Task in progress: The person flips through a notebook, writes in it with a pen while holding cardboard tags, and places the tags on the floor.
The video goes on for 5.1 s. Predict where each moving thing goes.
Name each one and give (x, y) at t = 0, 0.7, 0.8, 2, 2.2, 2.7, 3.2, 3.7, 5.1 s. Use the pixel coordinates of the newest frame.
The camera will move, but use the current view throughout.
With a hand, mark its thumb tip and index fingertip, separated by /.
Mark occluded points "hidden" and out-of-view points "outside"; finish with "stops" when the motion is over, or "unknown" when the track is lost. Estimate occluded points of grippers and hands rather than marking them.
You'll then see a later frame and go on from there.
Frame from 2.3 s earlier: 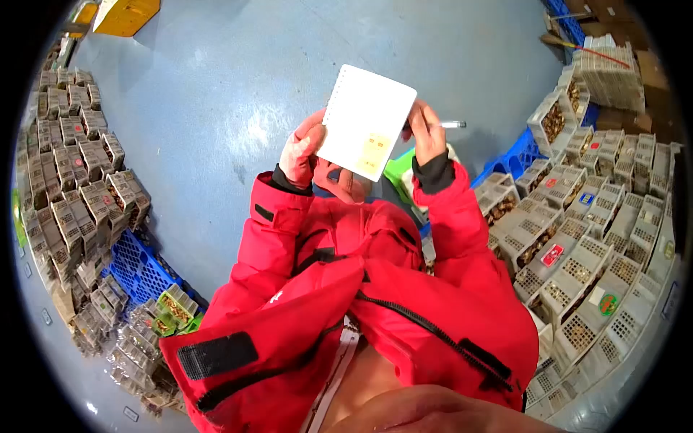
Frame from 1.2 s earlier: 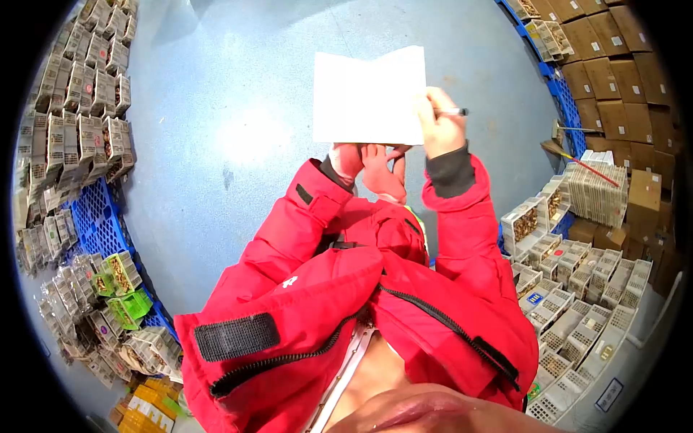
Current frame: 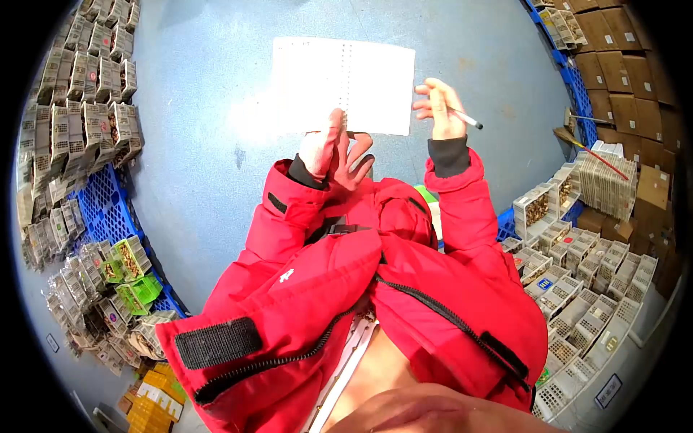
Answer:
white spiral notebook: (344, 87) (326, 88) (323, 87) (318, 79) (326, 78) (326, 79) (317, 78) (314, 76) (333, 83)
pen with black grip: (461, 116) (435, 125) (434, 122) (346, 126) (364, 109) (429, 109) (366, 116) (361, 100) (431, 87)
red work glove: (351, 165) (346, 166) (346, 166) (345, 164) (351, 161) (352, 160) (347, 159) (345, 158) (331, 157)
red work glove: (322, 148) (311, 152) (311, 152) (312, 146) (317, 143) (314, 144) (307, 145) (306, 141) (295, 138)
left hand: (336, 120)/(349, 128) (325, 117)/(340, 122) (321, 119)/(336, 124) (325, 108)/(338, 96) (326, 112)/(343, 102) (321, 120)/(338, 112) (342, 136)/(347, 102) (312, 104)/(344, 96) (302, 103)/(327, 108)
right hand: (437, 92)/(428, 82) (420, 101)/(420, 83) (421, 101)/(416, 84) (314, 100)/(335, 51) (319, 100)/(338, 59) (387, 76)/(383, 61) (320, 94)/(342, 44) (318, 81)/(330, 45) (378, 80)/(376, 73)

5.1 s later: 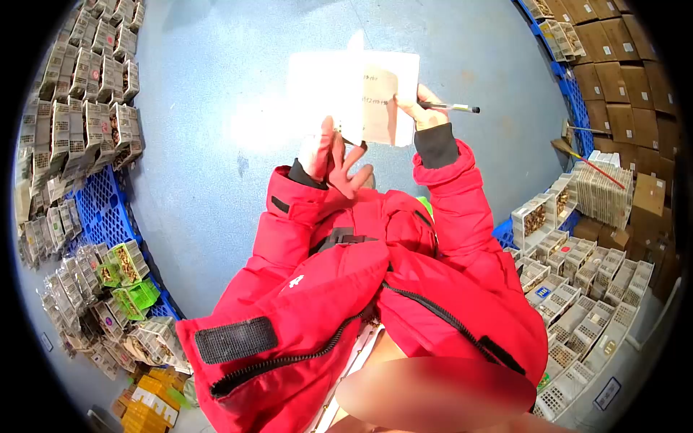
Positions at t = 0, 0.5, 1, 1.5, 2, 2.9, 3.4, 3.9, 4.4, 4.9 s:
white spiral notebook: (355, 97) (364, 117) (366, 169) (368, 189) (363, 193) stops
pen with black grip: (448, 106) (440, 120) (418, 150) (405, 175) (369, 193) (379, 191) (446, 137) (419, 150) (401, 182) (414, 169)
red work glove: (348, 170) (311, 185) (340, 239) (352, 241) (336, 245) (376, 203) (426, 150) (417, 181) stops
red work glove: (316, 150) (290, 162) (326, 215) (340, 228) (326, 242) (361, 223) (412, 116) (439, 153) stops
left hand: (325, 116)/(347, 122) (303, 127)/(329, 126) (344, 187)/(347, 187) (351, 203)/(350, 209) (334, 224)/(334, 222) (366, 220)/(364, 203) (361, 265)/(360, 260) (387, 270)/(379, 265) (400, 272)/(397, 265) (391, 266)/(390, 266)
right hand: (399, 98)/(396, 90) (405, 112)/(401, 108) (391, 155)/(386, 155) (391, 176)/(388, 173) (373, 187)/(377, 185) (374, 206)/(367, 204) (432, 141)/(431, 134) (410, 151)/(407, 148) (393, 189)/(387, 188) (417, 165)/(398, 165)

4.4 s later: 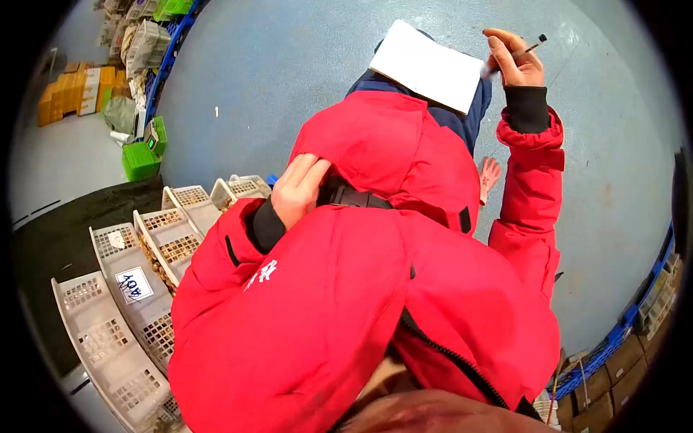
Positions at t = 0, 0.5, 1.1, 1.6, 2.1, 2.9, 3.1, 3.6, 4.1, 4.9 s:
pen with black grip: (518, 54) (547, 90) (529, 90) (526, 91) (522, 91) (518, 89) (516, 90) (524, 92) (526, 94) (476, 68)
brown cardboard tags with handwriting: hidden hidden hidden hidden hidden (300, 191) (306, 190) (295, 194) (272, 185) (411, 72)
left hand: (315, 181)/(327, 160) (324, 162)/(323, 159) (321, 161)/(317, 161) (322, 155)/(318, 158) (317, 166)/(305, 173) (283, 194)/(264, 187) (317, 202)/(301, 186) (292, 201)/(279, 189) (219, 206)/(213, 201) (383, 73)/(381, 75)
right hand: (494, 42)/(487, 34) (564, 78)/(531, 60) (537, 69)/(508, 66) (535, 70)/(505, 68) (529, 68)/(500, 68) (524, 67)/(497, 68) (524, 67)/(497, 67) (532, 70)/(505, 69) (536, 72)/(509, 70) (465, 59)/(463, 51)

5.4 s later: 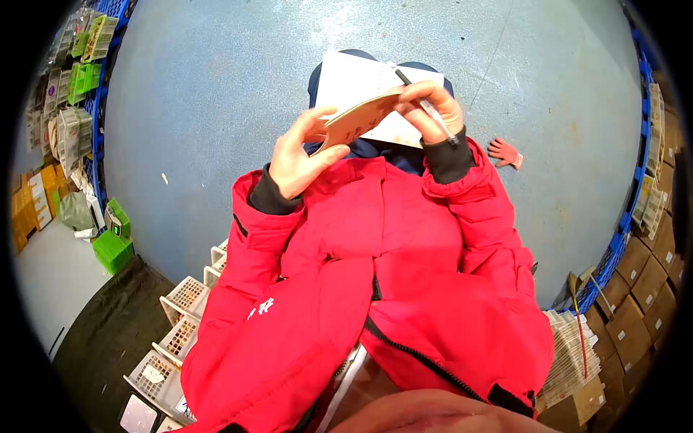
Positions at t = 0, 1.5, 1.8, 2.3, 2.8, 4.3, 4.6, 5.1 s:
white spiral notebook: (382, 87) (370, 91) (365, 91) (385, 97) (384, 97) (384, 97) (369, 99) (379, 108)
pen with black grip: (426, 106) (420, 101) (410, 96) (435, 84) (440, 89) (448, 93) (487, 121) (441, 115)
brown cardboard tags with handwriting: (358, 119) (353, 141) stops
left hand: (341, 148)/(331, 110) (329, 124)/(340, 114) (356, 115)/(347, 109) (381, 123)/(368, 113) (372, 119)/(360, 111) (356, 109)/(346, 106) (319, 113)/(321, 111) (321, 106)/(329, 100)
right hand: (400, 107)/(398, 98) (391, 101)/(401, 77) (385, 101)/(396, 75) (401, 95)/(431, 63) (419, 98)/(433, 68) (432, 101)/(437, 77) (474, 116)/(472, 103) (445, 91)/(425, 103)

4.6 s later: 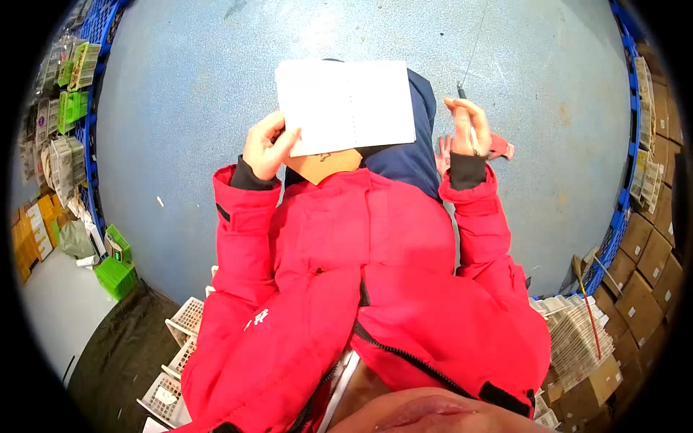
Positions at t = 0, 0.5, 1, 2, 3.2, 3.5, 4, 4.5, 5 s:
white spiral notebook: (349, 106) (360, 113) (360, 113) (359, 105) (360, 106) (358, 106) (358, 102) (368, 102) (363, 106)
pen with black grip: (469, 117) (422, 116) (427, 101) (377, 132) (439, 108) (436, 111) (381, 107) (428, 107) (444, 120)
left hand: (296, 128)/(298, 126) (300, 119)/(308, 112) (300, 120)/(308, 115) (299, 113)/(309, 118) (320, 122)/(311, 112) (316, 123)/(310, 105) (335, 112)/(333, 111) (333, 117)/(326, 116) (306, 106)/(301, 90)
right hand: (455, 113)/(452, 100) (423, 91)/(404, 105) (414, 84)/(413, 68) (359, 130)/(350, 113) (414, 93)/(413, 80) (409, 92)/(406, 81) (355, 110)/(359, 88) (401, 94)/(405, 78) (423, 113)/(431, 100)

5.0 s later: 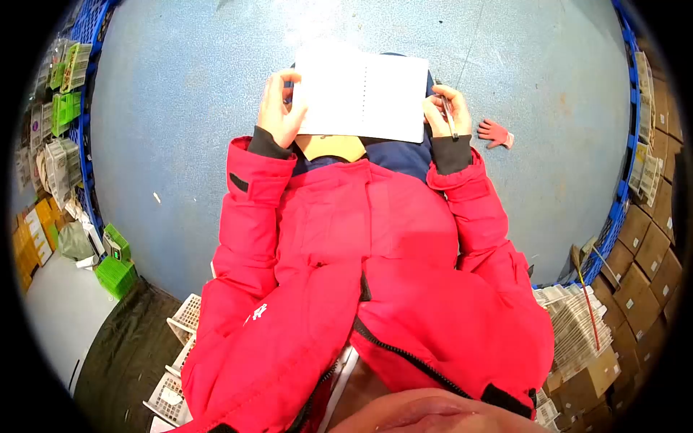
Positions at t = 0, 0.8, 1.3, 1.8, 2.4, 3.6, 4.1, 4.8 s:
pen with black grip: (447, 110) (405, 109) (423, 102) (460, 116) (432, 120) (432, 124) (433, 126) (431, 109)
brown cardboard tags with handwriting: (330, 146) (330, 146) (330, 146) (330, 146) (316, 135) (302, 122) (307, 115) (313, 106)
left hand: (304, 97)/(298, 80) (370, 105)/(370, 112) (363, 103)/(364, 109) (303, 98)/(298, 86) (366, 155)/(368, 146) (304, 140)/(312, 148) (306, 132)/(314, 141) (350, 133)/(362, 121)
right hand: (426, 103)/(434, 89) (391, 111)/(386, 93) (409, 99)/(407, 83) (449, 103)/(446, 90) (429, 96)/(410, 100) (420, 102)/(409, 101) (419, 103)/(406, 104) (401, 94)/(398, 90)

